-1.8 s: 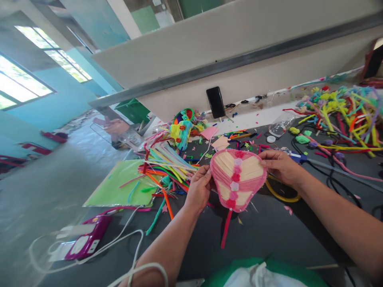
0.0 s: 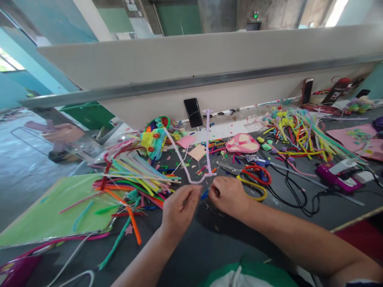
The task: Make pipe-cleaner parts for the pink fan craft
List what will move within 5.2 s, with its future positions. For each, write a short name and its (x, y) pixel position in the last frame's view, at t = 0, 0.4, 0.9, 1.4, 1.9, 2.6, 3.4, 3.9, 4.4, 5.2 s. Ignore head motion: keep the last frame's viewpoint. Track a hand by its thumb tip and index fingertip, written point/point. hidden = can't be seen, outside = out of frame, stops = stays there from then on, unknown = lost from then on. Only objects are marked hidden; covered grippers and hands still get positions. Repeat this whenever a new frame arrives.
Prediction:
lilac pipe cleaner on wire frame: (208, 151) (197, 160) (190, 161) (186, 162) (198, 165) (201, 167) (196, 167) (195, 172) (195, 171) (197, 171)
left hand: (200, 193)/(202, 191) (201, 189)/(199, 181) (203, 190)/(203, 185) (197, 182)/(197, 185) (205, 189)/(206, 189) (213, 197)/(210, 194) (199, 185)/(201, 180) (191, 180)/(194, 180) (189, 180)/(191, 181) (190, 180)/(192, 182)
right hand: (213, 190)/(215, 193) (208, 202)/(208, 205) (204, 205)/(207, 209) (222, 171)/(221, 157) (223, 168)/(220, 166) (220, 171)/(219, 169) (211, 176)/(205, 175) (205, 192)/(205, 183) stops

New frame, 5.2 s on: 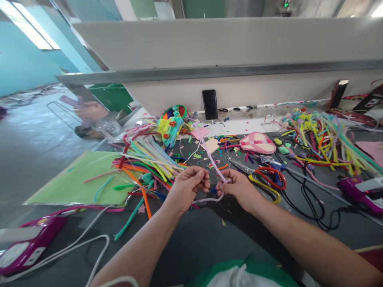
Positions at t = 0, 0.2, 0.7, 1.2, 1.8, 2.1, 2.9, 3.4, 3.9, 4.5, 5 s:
lilac pipe cleaner on wire frame: (214, 163) (214, 162) (215, 166) (213, 170) (211, 173) (207, 176) (204, 184) (204, 188) (205, 190) (204, 186) (217, 173)
left hand: (206, 171)/(207, 174) (211, 174)/(212, 169) (213, 179)/(214, 177) (210, 176)/(211, 178) (203, 171)/(208, 171) (188, 160)/(192, 152) (192, 148)/(193, 150) (197, 152)/(196, 153) (199, 153)/(199, 154) (199, 147)/(199, 149) (206, 133)/(203, 123)
right hand: (217, 187)/(219, 176) (216, 185)/(218, 176) (229, 169)/(223, 171) (233, 170)/(227, 170) (233, 173)/(229, 179) (228, 176)/(224, 182) (225, 184)/(220, 186) (223, 180)/(219, 186) (221, 185)/(217, 186) (222, 181)/(213, 179) (222, 185)/(214, 179)

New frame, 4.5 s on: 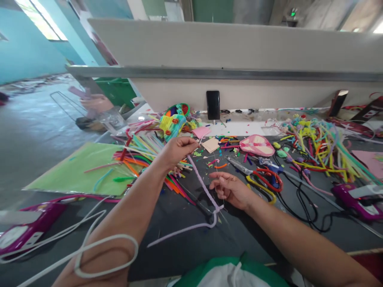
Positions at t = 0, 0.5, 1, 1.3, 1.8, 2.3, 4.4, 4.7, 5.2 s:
lilac pipe cleaner on wire frame: (202, 183) (216, 170) (226, 161) (222, 162) (220, 160) (217, 159) (220, 158) (220, 155) (214, 154)
left hand: (200, 145)/(200, 147) (208, 132)/(206, 122) (218, 173)/(217, 173) (217, 173)/(213, 174) (213, 170)/(211, 169) (210, 167)/(208, 166) unknown
right hand: (220, 178)/(212, 176) (220, 182)/(212, 177) (224, 173)/(221, 164) (220, 176)/(216, 167) (234, 163)/(226, 163) (222, 173)/(218, 171) (217, 181)/(215, 180) (217, 181)/(215, 183) (213, 185)/(211, 189)

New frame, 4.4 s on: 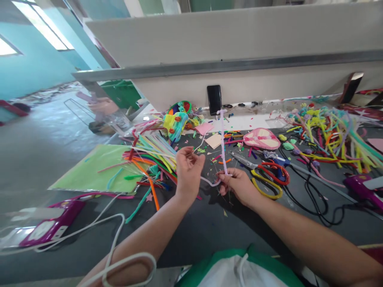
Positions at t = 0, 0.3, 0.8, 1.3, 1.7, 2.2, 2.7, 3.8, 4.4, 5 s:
lilac pipe cleaner on wire frame: (223, 153) (222, 150) (217, 150) (214, 152) (220, 155) (220, 159) stops
right hand: (221, 176)/(219, 175) (221, 175)/(219, 178) (217, 180)/(216, 184) (233, 161)/(231, 158) (233, 164)/(234, 165) (232, 167)/(234, 170) (233, 168)/(234, 171) (235, 164)/(235, 162) (237, 166)/(238, 166) (238, 171)/(238, 172)

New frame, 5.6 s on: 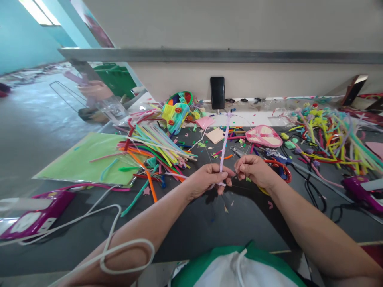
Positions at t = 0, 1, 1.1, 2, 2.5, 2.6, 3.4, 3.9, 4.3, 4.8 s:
lilac pipe cleaner on wire frame: (223, 153) (228, 152) (226, 157) (225, 154) (225, 152) (225, 152) (215, 151) (215, 152) (222, 148) (220, 149)
left hand: (228, 175)/(233, 176) (218, 158)/(219, 157) (215, 157)/(217, 158) (215, 158)/(217, 159) (216, 160)/(218, 160) (216, 159)/(218, 160) (224, 165)/(225, 164) (221, 163)/(223, 162) (216, 157)/(217, 160) (215, 156)/(215, 159)
right hand: (239, 168)/(239, 169) (234, 162)/(227, 157) (232, 165)/(225, 157) (224, 181)/(219, 173) (222, 176)/(221, 174) (222, 177)/(221, 175) (226, 173)/(218, 174) (231, 164)/(231, 166) (235, 160)/(236, 164) (233, 163)/(233, 166)

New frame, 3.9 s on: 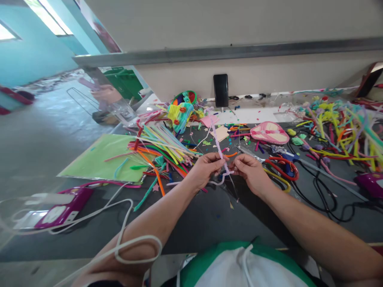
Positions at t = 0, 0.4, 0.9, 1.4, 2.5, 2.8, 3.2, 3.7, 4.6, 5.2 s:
lilac pipe cleaner on wire frame: (220, 150) (226, 145) (224, 146) (225, 146) (228, 142) (227, 143) (226, 148) (224, 150) (219, 156) (219, 156)
left hand: (226, 160)/(227, 159) (221, 155)/(221, 158) (219, 154)/(220, 157) (219, 154)/(222, 152) (222, 155)/(227, 151) (221, 154)/(224, 149) (220, 156)/(222, 153) unknown
right hand: (236, 161)/(236, 164) (240, 158)/(241, 161) (238, 160)/(238, 164) (238, 159)/(238, 162) (246, 153)/(243, 153) (243, 156)/(240, 155) (246, 153)/(241, 152) (237, 161)/(235, 163) (235, 158)/(237, 162) (241, 153)/(242, 157)

